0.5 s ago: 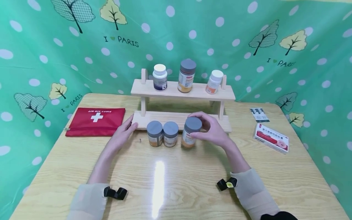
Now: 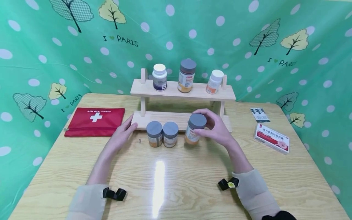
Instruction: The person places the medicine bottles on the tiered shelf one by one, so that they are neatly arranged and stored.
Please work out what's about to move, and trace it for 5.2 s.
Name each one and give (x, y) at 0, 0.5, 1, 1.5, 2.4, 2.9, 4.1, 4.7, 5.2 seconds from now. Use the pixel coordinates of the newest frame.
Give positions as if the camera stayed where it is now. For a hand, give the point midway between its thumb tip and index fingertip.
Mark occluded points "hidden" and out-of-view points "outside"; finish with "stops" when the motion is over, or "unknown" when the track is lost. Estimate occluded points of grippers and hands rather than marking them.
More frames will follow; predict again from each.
grey-capped bottle with orange and white label: (195, 129) (202, 122) (208, 117) (212, 115) (212, 115) (212, 115) (212, 118) stops
right hand: (192, 122) (200, 115) (207, 109) (211, 106) (211, 106) (211, 105) (207, 95) (178, 110) (166, 123)

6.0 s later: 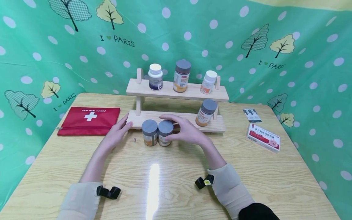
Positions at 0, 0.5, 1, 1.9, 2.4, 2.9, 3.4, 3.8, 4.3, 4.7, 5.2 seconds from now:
grey-capped bottle with white label: (165, 133) (165, 134) (165, 135) (173, 124) (178, 116) (179, 113) stops
right hand: (159, 128) (159, 130) (160, 131) (168, 117) (174, 108) (176, 105) (177, 104) (177, 104) (178, 104) (177, 104) (180, 100)

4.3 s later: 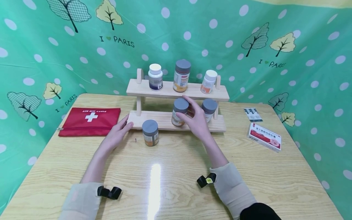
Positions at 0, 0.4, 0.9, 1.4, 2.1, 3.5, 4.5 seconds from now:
grey-capped bottle with orange and dark label: (150, 133) (150, 133) (150, 133) (150, 133) (150, 133) (150, 133) (150, 121)
right hand: (178, 104) (177, 104) (180, 100) (158, 108) (144, 119) (143, 127) (144, 113)

